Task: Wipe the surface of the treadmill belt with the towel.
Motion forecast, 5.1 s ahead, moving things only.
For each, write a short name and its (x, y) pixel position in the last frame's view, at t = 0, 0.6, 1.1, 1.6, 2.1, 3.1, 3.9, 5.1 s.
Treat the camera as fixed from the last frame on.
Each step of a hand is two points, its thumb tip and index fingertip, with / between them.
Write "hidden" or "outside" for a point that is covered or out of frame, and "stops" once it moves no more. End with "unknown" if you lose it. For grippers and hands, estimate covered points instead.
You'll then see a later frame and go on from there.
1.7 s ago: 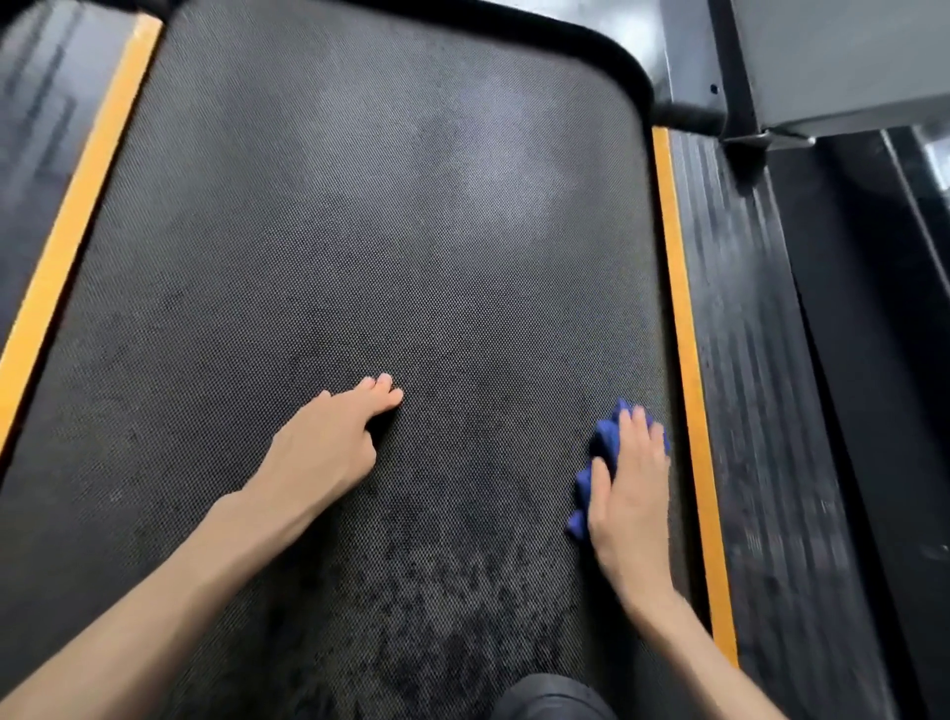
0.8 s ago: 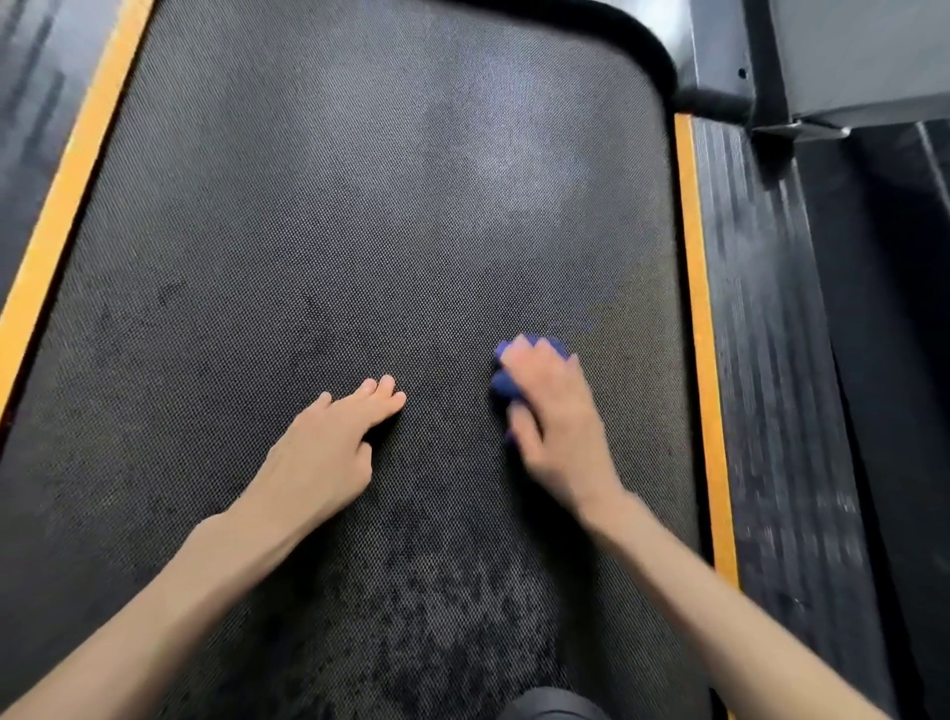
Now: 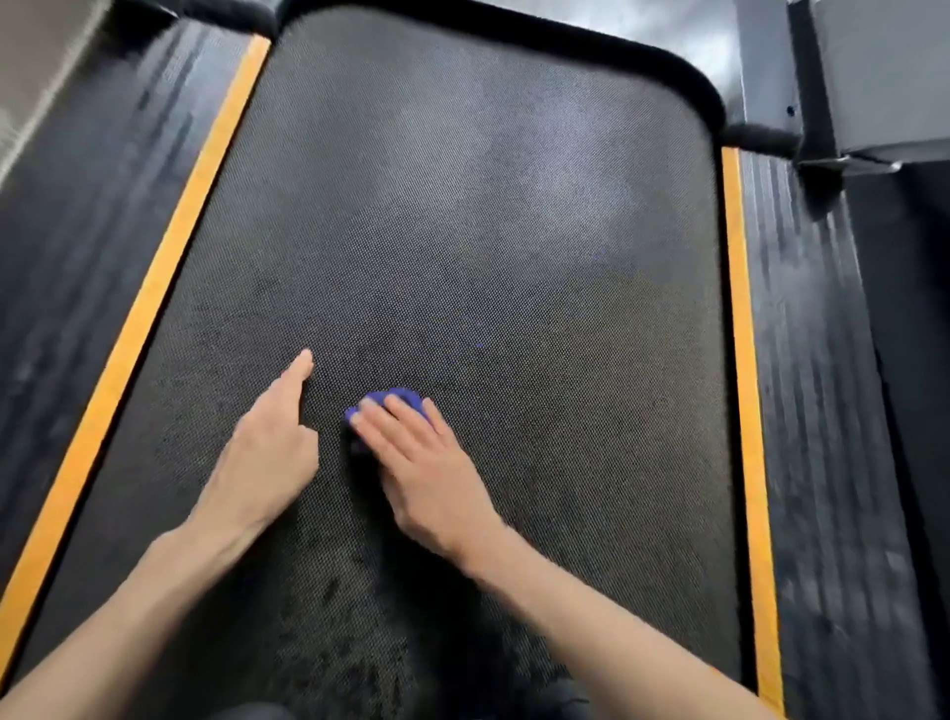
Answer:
blue towel: (389, 410) (537, 291) (482, 385) (353, 411) (359, 369) (323, 272) (338, 356) (351, 369)
left hand: (292, 426)/(304, 348) (283, 455)/(327, 389) (275, 438)/(327, 384) (300, 427)/(312, 374) (398, 396)/(413, 347) (322, 284)/(318, 252) (325, 383)/(344, 342) (339, 389)/(369, 356)
right hand: (386, 466)/(365, 411) (523, 298)/(540, 265) (490, 398)/(472, 353) (345, 427)/(354, 370) (492, 339)/(508, 304) stops

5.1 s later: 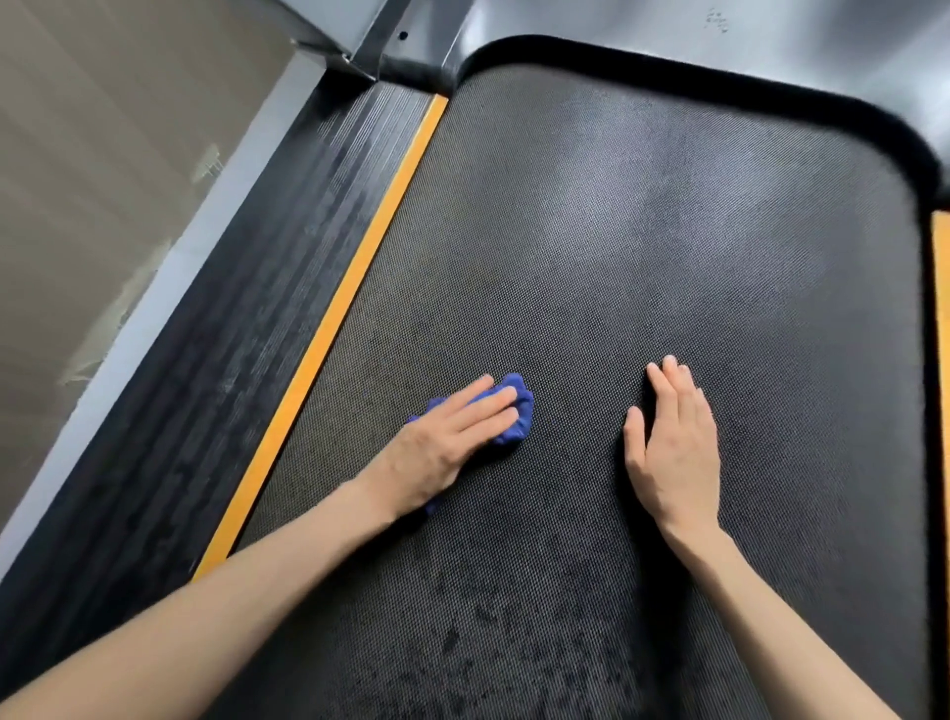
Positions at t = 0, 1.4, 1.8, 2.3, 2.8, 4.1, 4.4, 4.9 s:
blue towel: (490, 416) (519, 377) (489, 417) (470, 515) (398, 374) (434, 481) (424, 361) (317, 524)
left hand: (475, 433)/(509, 405) (528, 386)/(536, 357) (470, 439)/(500, 404) (484, 536)/(496, 504) (387, 390)/(400, 351) (402, 493)/(412, 442) (261, 566)/(302, 536) (238, 620)/(273, 625)
right hand: (636, 406)/(657, 366) (635, 406)/(656, 368) (635, 406)/(656, 366) (636, 407)/(656, 368) (635, 407)/(656, 367) (464, 471)/(467, 421) (399, 410)/(397, 359) (329, 571)/(286, 533)

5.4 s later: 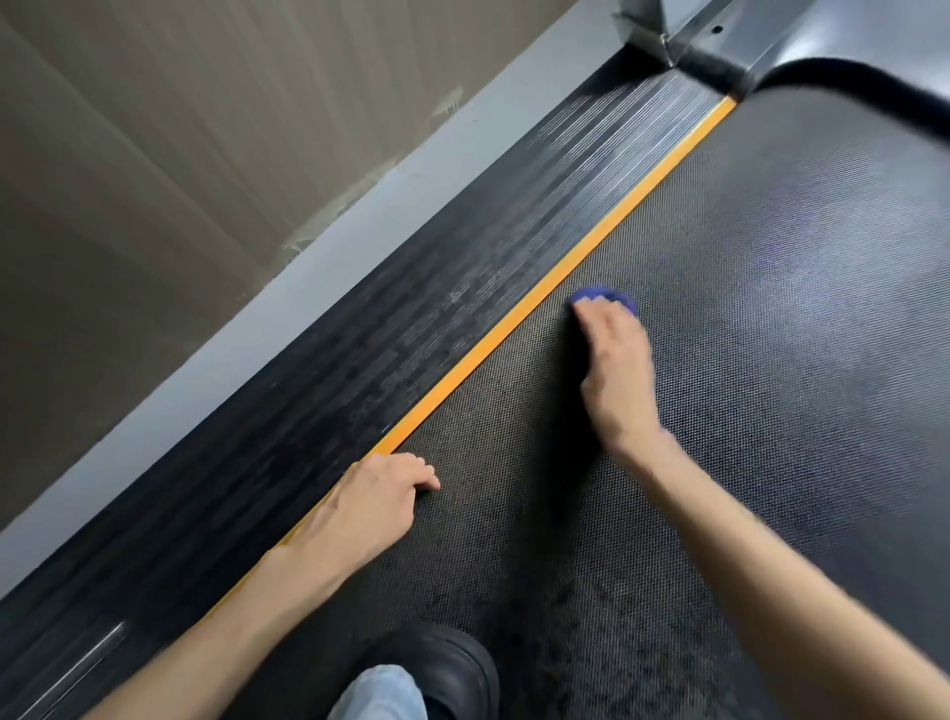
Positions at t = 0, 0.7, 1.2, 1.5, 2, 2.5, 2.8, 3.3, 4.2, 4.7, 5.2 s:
blue towel: (603, 309) (637, 311) (662, 323) (549, 403) (721, 280) (630, 475) (737, 388) (856, 443) (773, 494) (862, 460) (779, 451)
left hand: (405, 472)/(442, 467) (430, 446)/(456, 456) (447, 448)/(469, 451) (446, 436)/(473, 438) (447, 449)/(478, 453) (476, 455)/(504, 466) (507, 472)/(541, 476) (601, 480)/(628, 474) (635, 474)/(661, 459) (605, 465)/(649, 459) (595, 463)/(640, 460)
right hand: (604, 362)/(590, 309) (596, 356)/(618, 306) (679, 365)/(656, 324) (551, 441)/(534, 408) (721, 323)/(706, 288) (655, 512)/(615, 478) (732, 434)/(726, 391) (844, 493)/(837, 440) (757, 529)/(745, 493) (838, 481)/(827, 454) (772, 475)/(761, 451)

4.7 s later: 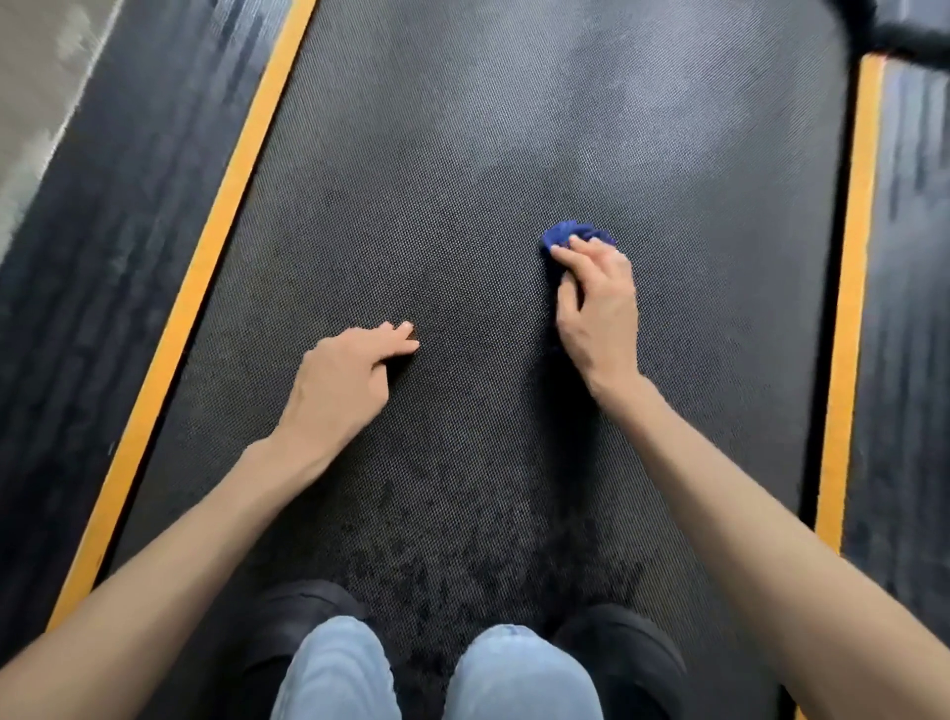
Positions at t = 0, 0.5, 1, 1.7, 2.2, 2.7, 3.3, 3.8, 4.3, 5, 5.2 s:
blue towel: (574, 245) (514, 271) (512, 299) (650, 267) (543, 382) (699, 486) (729, 364) (689, 326) (419, 245) (486, 360) (710, 335)
left hand: (366, 362)/(409, 336) (358, 365)/(402, 340) (363, 365)/(404, 342) (366, 362)/(406, 343) (450, 376)/(474, 357) (529, 403)/(597, 376) (546, 412)/(607, 374) (431, 425)/(455, 358) (385, 370)/(399, 310) (275, 489)/(289, 416) (273, 529)/(279, 442)
right hand: (563, 273)/(554, 255) (516, 295)/(503, 278) (524, 326)/(502, 306) (649, 301)/(642, 270) (546, 433)/(524, 392) (684, 536)/(682, 480) (714, 404)/(706, 363) (681, 356)/(675, 323) (430, 289)/(405, 262) (498, 417)/(469, 368) (695, 360)/(709, 319)

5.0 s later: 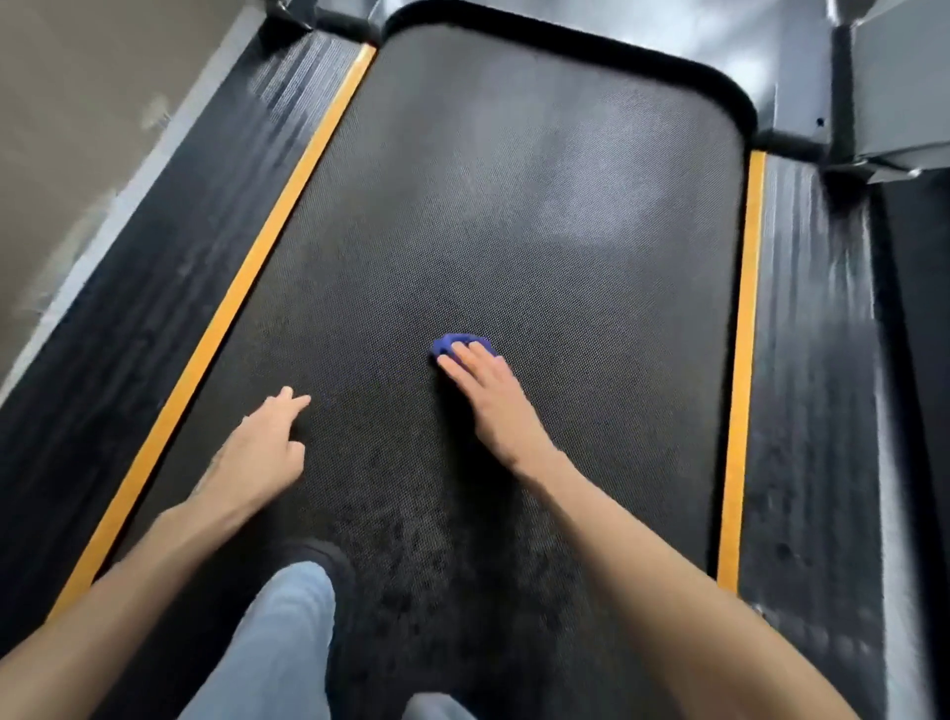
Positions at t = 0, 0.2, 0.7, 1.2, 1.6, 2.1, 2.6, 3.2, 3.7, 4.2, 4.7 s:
blue towel: (462, 352) (642, 343) (451, 387) (345, 493) (629, 437) (571, 425) (346, 494) (391, 467) (629, 382) (619, 356) (518, 564)
left hand: (286, 439)/(303, 386) (280, 474)/(293, 406) (263, 473)/(295, 418) (279, 493)/(301, 434) (283, 492)/(301, 432) (281, 483)/(301, 422) (264, 491)/(298, 419) (274, 497)/(300, 424) (355, 540)/(409, 474) (365, 519)/(409, 478) (362, 537)/(408, 481)
right hand: (469, 398)/(448, 359) (629, 361)/(643, 332) (449, 449)/(438, 395) (354, 543)/(331, 500) (605, 462)/(621, 432) (563, 460)/(563, 422) (365, 549)/(336, 505) (395, 523)/(378, 477) (628, 422)/(619, 382) (623, 384)/(614, 363) (537, 613)/(505, 570)

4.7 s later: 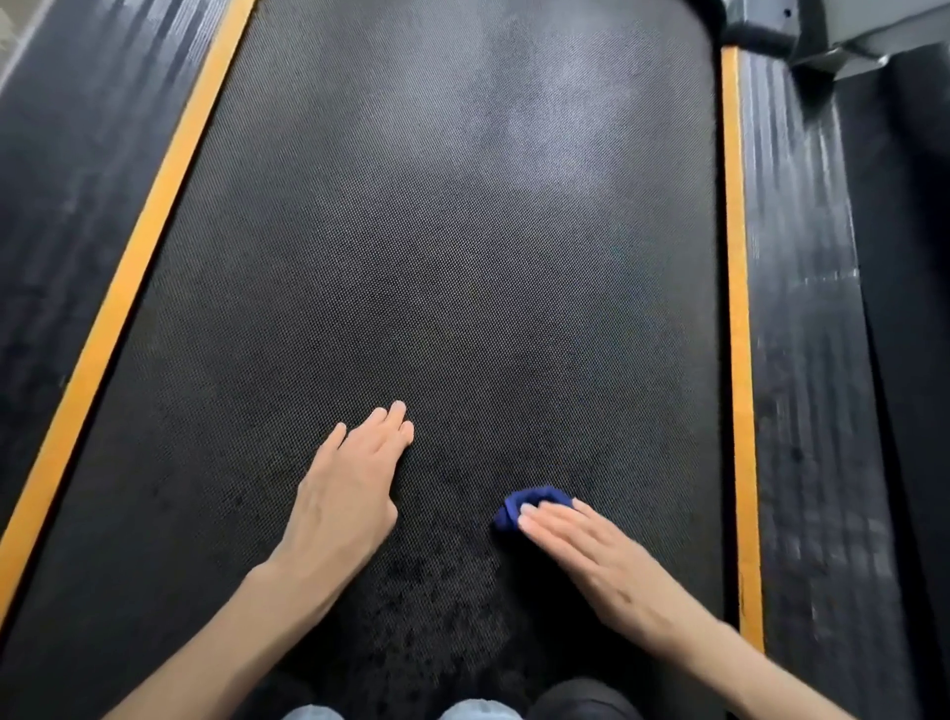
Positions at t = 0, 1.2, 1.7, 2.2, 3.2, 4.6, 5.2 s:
blue towel: (534, 509) (671, 287) (614, 459) (428, 489) (401, 229) (174, 526) (189, 522)
left hand: (353, 509)/(398, 439) (348, 492)/(401, 430) (350, 490)/(403, 425) (299, 464)/(346, 414) (100, 556)/(145, 469) (99, 602)/(137, 563) (115, 582)/(138, 546)
right hand: (562, 556)/(522, 518) (680, 299)/(684, 273) (608, 491)/(597, 445) (443, 544)/(404, 503) (400, 253)/(397, 208) (236, 564)/(163, 543) (247, 563)/(182, 537)

